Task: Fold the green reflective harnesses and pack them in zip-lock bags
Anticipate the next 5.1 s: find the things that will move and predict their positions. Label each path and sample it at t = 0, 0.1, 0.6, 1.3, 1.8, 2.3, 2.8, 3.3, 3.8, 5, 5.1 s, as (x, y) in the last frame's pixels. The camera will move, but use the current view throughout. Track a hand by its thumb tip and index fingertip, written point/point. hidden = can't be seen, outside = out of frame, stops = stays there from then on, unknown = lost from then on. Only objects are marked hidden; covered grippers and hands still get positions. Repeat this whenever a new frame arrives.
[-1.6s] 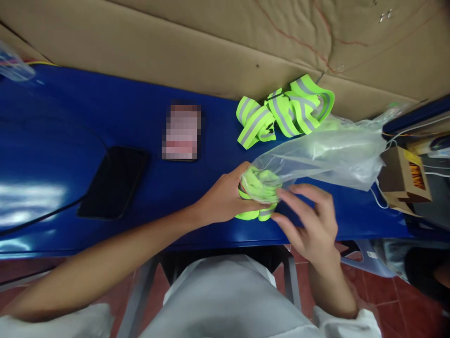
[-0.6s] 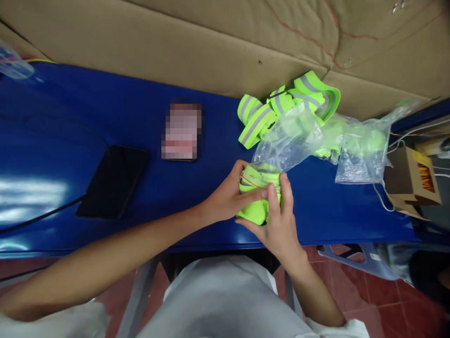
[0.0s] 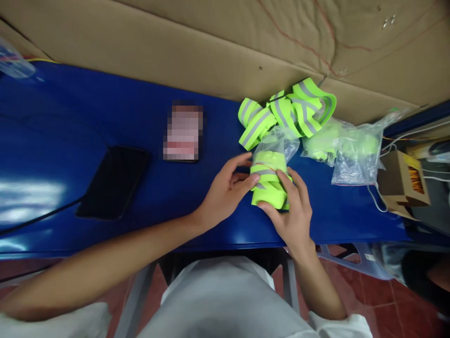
green reflective harness: (269, 180) (267, 177) (261, 166) (262, 162) (266, 166) (269, 193) (268, 216) (260, 229) (244, 218) (244, 218) (240, 211)
clear zip-lock bag: (275, 153) (272, 150) (260, 141) (258, 148) (260, 157) (253, 185) (250, 213) (251, 233) (241, 220) (244, 214) (240, 206)
left hand: (259, 176)/(253, 154) (258, 172)/(250, 150) (247, 162)/(246, 165) (258, 196)/(265, 196) (207, 192)/(210, 174) (250, 199)/(274, 182) (255, 233)/(266, 178) (262, 274)/(275, 195) (249, 203)/(267, 189) (250, 178)/(260, 180) (245, 169)/(253, 173)
right hand: (259, 203)/(278, 173) (258, 198)/(274, 167) (254, 185)/(260, 156) (265, 184)/(281, 170) (265, 179)/(284, 168) (265, 197)/(285, 184) (291, 228)/(285, 192) (278, 225)/(270, 210) (269, 225)/(277, 209) (270, 201)/(277, 185) (270, 188)/(273, 177)

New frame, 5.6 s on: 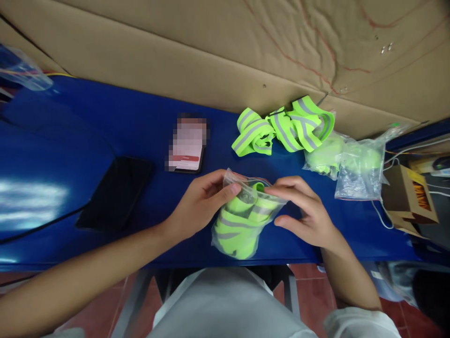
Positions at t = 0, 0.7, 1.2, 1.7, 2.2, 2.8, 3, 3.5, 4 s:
green reflective harness: (241, 222) (233, 223) (221, 258) (222, 240) (241, 223) (240, 218) (237, 221) (235, 225) (238, 231)
clear zip-lock bag: (243, 215) (233, 217) (223, 250) (224, 232) (242, 216) (241, 211) (238, 214) (236, 217) (238, 225)
left hand: (248, 186)/(249, 185) (237, 175)/(240, 185) (252, 197)/(253, 207) (243, 182)/(243, 190) (244, 183)/(250, 186) (244, 183)/(249, 181) (246, 185)/(245, 185) (244, 184)/(244, 189) (245, 186)/(250, 192)
right hand: (272, 219)/(266, 189) (255, 211)/(250, 190) (249, 225)/(243, 229) (250, 230)/(234, 207) (269, 210)/(273, 195) (277, 191)/(281, 196) (273, 192)/(276, 194) (269, 193)/(271, 194) (267, 197)/(268, 200)

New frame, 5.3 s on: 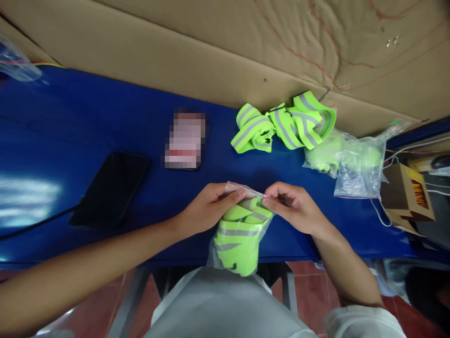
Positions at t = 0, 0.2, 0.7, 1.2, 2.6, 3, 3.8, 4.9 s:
green reflective harness: (240, 237) (241, 241) (246, 235) (242, 239) (242, 245) (252, 235) (254, 191) (239, 150)
clear zip-lock bag: (240, 230) (241, 234) (247, 227) (243, 232) (241, 239) (252, 228) (257, 183) (240, 137)
left hand: (248, 191)/(259, 197) (250, 194)/(258, 199) (260, 190)/(262, 193) (257, 194)/(260, 197) (257, 198)/(256, 201) (253, 185)/(261, 190) (256, 201)/(251, 169) (240, 168)/(224, 140)
right hand: (262, 200)/(265, 203) (262, 201)/(261, 202) (268, 198)/(267, 199) (262, 200)/(262, 200) (258, 202)/(260, 205) (265, 196)/(266, 197) (283, 192)/(266, 163) (287, 181)/(281, 155)

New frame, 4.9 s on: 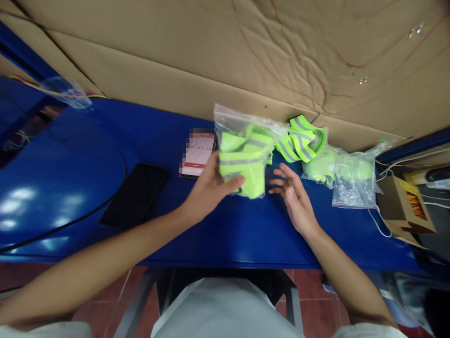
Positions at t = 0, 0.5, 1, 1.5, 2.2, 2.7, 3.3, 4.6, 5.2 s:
green reflective harness: (245, 161) (222, 132) (163, 101) (155, 125) stops
clear zip-lock bag: (245, 151) (220, 122) (164, 88) (157, 121) stops
green reflective harness: (270, 153) (270, 153) (270, 153) (270, 153) (256, 172) (260, 195) (273, 189) (270, 179) (256, 181)
left hand: (245, 176)/(232, 154) (225, 148)/(218, 135) (179, 119)/(145, 101) (215, 151)/(211, 124) (255, 197)/(264, 193) (258, 206)/(265, 177) (247, 200)/(260, 174) (261, 206)/(259, 179) (254, 183)/(242, 170)
right hand: (285, 187)/(280, 166) (275, 196)/(269, 173) (272, 193)/(265, 177) (273, 187)/(267, 181) (277, 183)/(276, 173) (271, 188)/(271, 174) (297, 175)/(295, 166) (283, 199)/(281, 195) (259, 224)/(263, 193)

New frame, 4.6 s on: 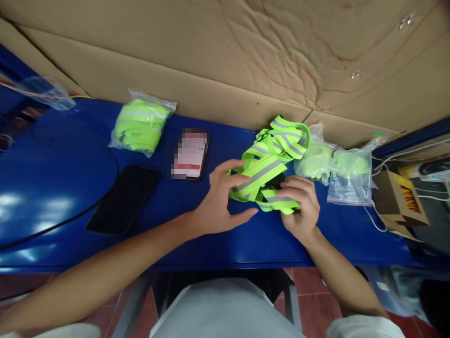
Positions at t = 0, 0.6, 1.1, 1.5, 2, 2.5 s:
green reflective harness: (263, 178) (249, 180) (255, 186) (256, 190) (259, 188) (258, 195)
left hand: (254, 206)/(251, 178) (247, 183)/(235, 170) (241, 187)/(253, 177) (247, 199)/(255, 186) (249, 193)/(253, 183) (242, 193)/(243, 189)
right hand: (277, 198)/(274, 194) (253, 224)/(256, 193) (271, 199)/(276, 192) (259, 210)/(272, 192) (270, 194)/(268, 177) (263, 201)/(261, 199)

